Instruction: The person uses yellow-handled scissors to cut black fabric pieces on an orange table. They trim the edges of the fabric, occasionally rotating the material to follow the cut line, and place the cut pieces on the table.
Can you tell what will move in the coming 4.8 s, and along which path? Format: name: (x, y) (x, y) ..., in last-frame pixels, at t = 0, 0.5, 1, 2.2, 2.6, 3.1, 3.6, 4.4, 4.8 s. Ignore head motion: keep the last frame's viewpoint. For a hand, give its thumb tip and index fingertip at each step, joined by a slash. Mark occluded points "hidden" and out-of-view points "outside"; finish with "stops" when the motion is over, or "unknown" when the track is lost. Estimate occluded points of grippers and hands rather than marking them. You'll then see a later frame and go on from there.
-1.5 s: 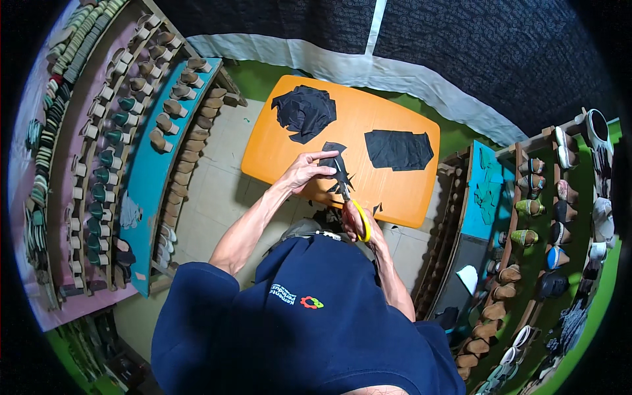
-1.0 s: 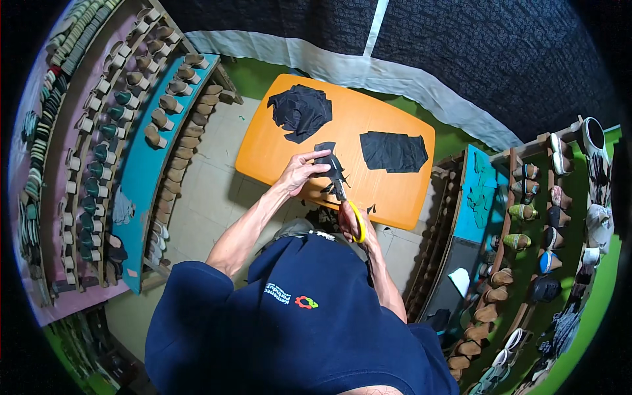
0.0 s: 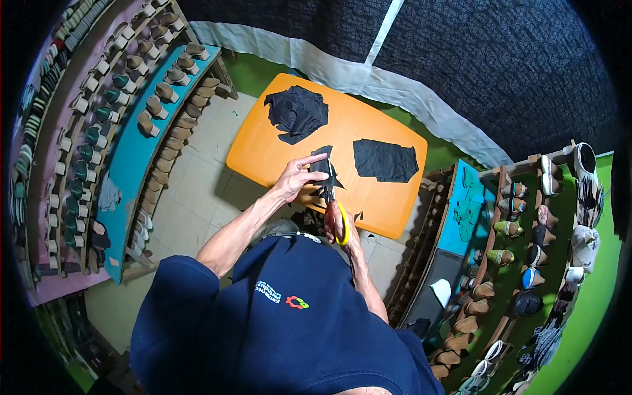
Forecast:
small curved black fabric piece: (323, 168) (324, 168) (324, 174) (330, 181) (317, 171) (299, 169) (295, 176) stops
left hand: (325, 177)/(327, 157) (324, 174)/(324, 156) (325, 179)/(325, 159) (331, 189)/(331, 167) (313, 163)/(316, 150) (301, 165)/(316, 160) (297, 174)/(315, 172) stops
right hand: (335, 201)/(327, 220) (329, 204)/(330, 222) (328, 201)/(329, 222) (327, 202)/(327, 216) (327, 216)/(336, 233) (336, 216)/(331, 228) (325, 210)/(323, 225) (329, 209)/(332, 226) (333, 212)/(338, 230)

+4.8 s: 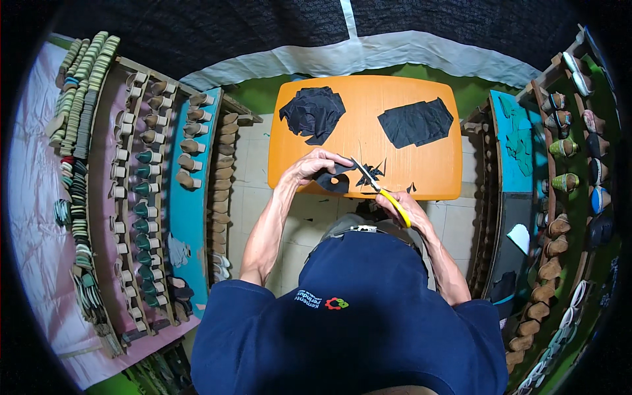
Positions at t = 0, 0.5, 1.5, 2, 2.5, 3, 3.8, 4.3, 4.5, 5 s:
yellow-handled scissors: (380, 190) (401, 191) (427, 215) (406, 186) (394, 170) (344, 145) (314, 143) (360, 148) (383, 189) (431, 230)
small curved black fabric piece: (334, 176) (324, 147) (293, 126) (293, 126) (293, 126) (292, 126) (291, 145) (305, 121) stops
left hand: (333, 170)/(351, 163) (327, 148)/(322, 130) (379, 170)/(377, 157) (326, 165)/(328, 158) (306, 157)/(302, 144) (308, 147)/(302, 131) (295, 138)/(302, 136) (320, 121)/(324, 107) (347, 159)/(353, 143) (396, 198)/(396, 173)
right hand: (377, 197)/(389, 213) (395, 196)/(404, 215) (420, 216)/(422, 235) (402, 195)/(417, 192) (394, 180)/(402, 170) (340, 158)/(351, 149) (302, 153)/(312, 142) (351, 152)/(367, 150) (370, 189)/(383, 196) (420, 229)/(425, 233)

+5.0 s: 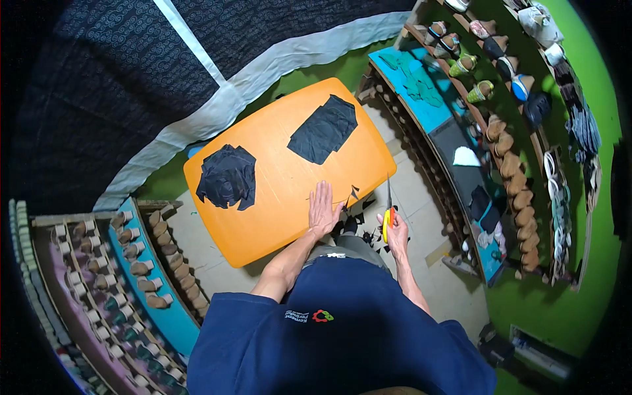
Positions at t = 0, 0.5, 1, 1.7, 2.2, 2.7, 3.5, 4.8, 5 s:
yellow-handled scissors: (389, 210) (417, 212) (405, 209) (358, 197) (323, 201) (325, 200) (327, 197) (322, 192) (323, 191)
rectangular black fabric sheet: (320, 132) (320, 132) (315, 131) (277, 179) (277, 184) (284, 188) (292, 185) stops
left hand: (342, 204)/(328, 184) (370, 205)/(368, 197) (306, 149)/(290, 155) (286, 193)/(269, 199) (286, 201)/(271, 204) (297, 190)/(289, 187) (312, 186)/(299, 184) stops
right hand: (380, 216)/(386, 215) (410, 218)/(412, 217) (400, 221)/(407, 213) (354, 210)/(362, 206) (320, 200)/(332, 218) (321, 198)/(333, 215) (322, 197)/(332, 215) (320, 194)/(335, 207) (318, 191)/(332, 207)

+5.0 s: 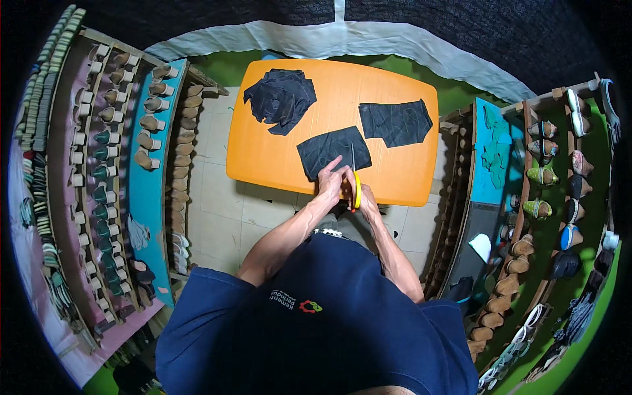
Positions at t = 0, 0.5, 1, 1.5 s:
yellow-handled scissors: (354, 175) (357, 175) (371, 174) (375, 160)
rectangular black fabric sheet: (334, 153) (335, 154) (357, 123) (361, 110)
left hand: (347, 168)/(341, 156) (348, 169)/(342, 158) (350, 143)/(347, 123) (358, 125)/(355, 99)
right hand: (350, 172)/(350, 194) (353, 170)/(353, 192) (374, 177)/(361, 190) (380, 167)/(361, 177)

